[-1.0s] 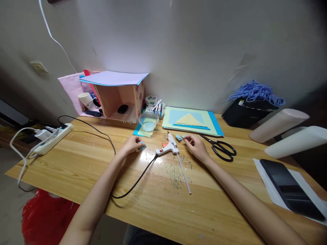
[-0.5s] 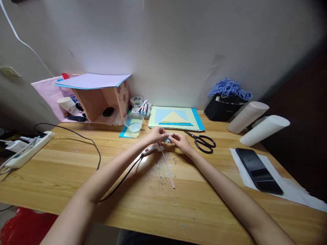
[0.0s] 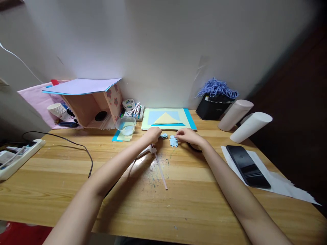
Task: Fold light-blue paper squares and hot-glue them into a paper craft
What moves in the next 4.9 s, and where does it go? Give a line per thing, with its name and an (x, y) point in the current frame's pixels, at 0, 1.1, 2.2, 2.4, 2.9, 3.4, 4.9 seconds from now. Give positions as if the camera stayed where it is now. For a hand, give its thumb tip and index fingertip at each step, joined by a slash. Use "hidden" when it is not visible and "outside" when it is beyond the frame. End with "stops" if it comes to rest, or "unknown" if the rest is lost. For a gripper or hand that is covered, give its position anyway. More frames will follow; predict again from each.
white hot glue gun: (150, 149) (150, 149) (151, 145) (153, 143) (159, 139) (152, 144) (150, 153)
folded light-blue paper piece: hidden (135, 145) (138, 152) (139, 150) (128, 146) (125, 148) (130, 151)
left hand: (154, 140)/(159, 139) (134, 142)/(134, 142) (137, 148)/(137, 151) (139, 146)/(138, 149) (128, 143)/(127, 146) (127, 144)/(127, 149) (127, 150)/(128, 151)
right hand: (175, 137)/(176, 139) (136, 142)/(137, 143) (147, 151)/(144, 150) (145, 145)/(145, 147) (145, 148)/(149, 144) (143, 152)/(142, 150) (143, 162)/(144, 164)

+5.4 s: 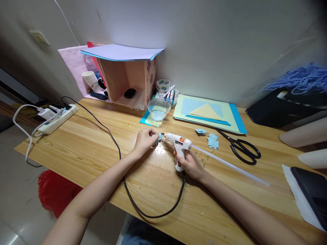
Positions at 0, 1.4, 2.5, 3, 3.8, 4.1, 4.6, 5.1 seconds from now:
white hot glue gun: (178, 145) (178, 145) (116, 116) (110, 116) (111, 114) stops
folded light-blue paper piece: (160, 137) (159, 135) (134, 164) (130, 155) (171, 132) (175, 137) (180, 138) (180, 139)
left hand: (157, 135)/(157, 137) (157, 133)/(156, 135) (140, 157)/(137, 160) (133, 146)/(133, 151) (171, 127)/(170, 131) (176, 131)/(174, 134) (180, 136)/(179, 139) (182, 143)/(178, 140)
right hand: (176, 154)/(173, 155) (175, 154)/(173, 155) (115, 121)/(118, 120) (106, 127)/(111, 120) (182, 138)/(180, 138) (181, 138)/(180, 138) (184, 137)/(185, 138) (184, 140)/(186, 141)

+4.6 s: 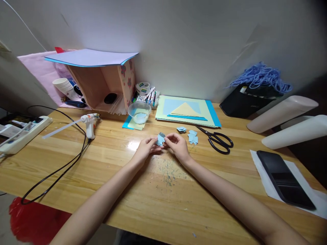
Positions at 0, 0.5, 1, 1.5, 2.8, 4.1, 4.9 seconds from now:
left hand: (160, 138)/(161, 140) (163, 144)/(160, 141) (161, 142)/(160, 141) (159, 141)/(159, 140) (161, 141)/(157, 143) (163, 144)/(161, 147) (160, 141)/(156, 141)
right hand: (164, 138)/(166, 139) (165, 141)/(167, 141) (166, 140)/(167, 141) (166, 141)/(163, 140) (165, 144)/(160, 143) (162, 142)/(163, 143) (165, 139)/(166, 142)

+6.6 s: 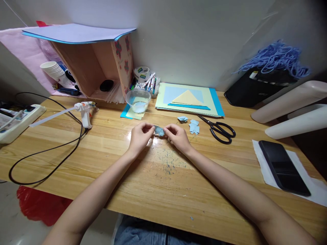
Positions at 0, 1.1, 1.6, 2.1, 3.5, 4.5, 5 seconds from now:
left hand: (156, 128)/(155, 128) (155, 125)/(156, 125) (158, 129)/(158, 129) (160, 132)/(162, 133) (158, 127)/(159, 126) (133, 107)/(138, 108) (158, 116)/(158, 120)

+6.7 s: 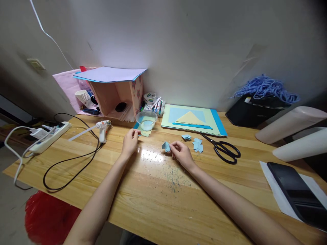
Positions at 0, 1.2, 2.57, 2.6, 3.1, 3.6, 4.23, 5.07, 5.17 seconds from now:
white hot glue gun: (103, 128) (103, 128) (103, 128) (103, 128) (103, 128) (103, 128) (103, 128) (145, 136) (151, 137)
folded light-blue paper piece: (166, 146) (165, 147) (165, 147) (165, 147) (166, 147) (158, 145) (100, 156) (112, 142) (125, 142)
left hand: (138, 131)/(140, 134) (141, 141)/(139, 141) (142, 115)/(142, 110) (143, 115)/(143, 110) (161, 147)/(160, 145) (155, 144)/(156, 144) (98, 154)/(99, 154) (109, 141)/(110, 142) (122, 139)/(123, 141)
right hand: (169, 145)/(171, 149) (169, 145)/(170, 149) (168, 145)/(170, 150) (168, 145)/(170, 150) (170, 144)/(170, 148) (168, 147)/(166, 151) (113, 142)/(117, 137) unknown

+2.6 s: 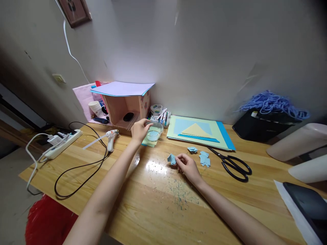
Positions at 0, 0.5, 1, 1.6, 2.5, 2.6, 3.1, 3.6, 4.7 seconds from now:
white hot glue gun: (111, 136) (111, 136) (111, 136) (111, 136) (151, 147) (158, 149) (161, 154) stops
folded light-blue paper piece: (172, 159) (173, 159) (165, 156) (108, 165) (120, 151) (132, 152) (143, 156) stops
left hand: (150, 126)/(150, 122) (168, 159)/(166, 156) (162, 155)/(162, 156) (107, 163)/(108, 163) (117, 150)/(118, 151) (129, 149)/(130, 151) (141, 155)/(141, 157) stops
right hand: (175, 158)/(177, 162) (177, 157)/(176, 161) (175, 160)/(173, 163) (120, 151)/(124, 147) unknown

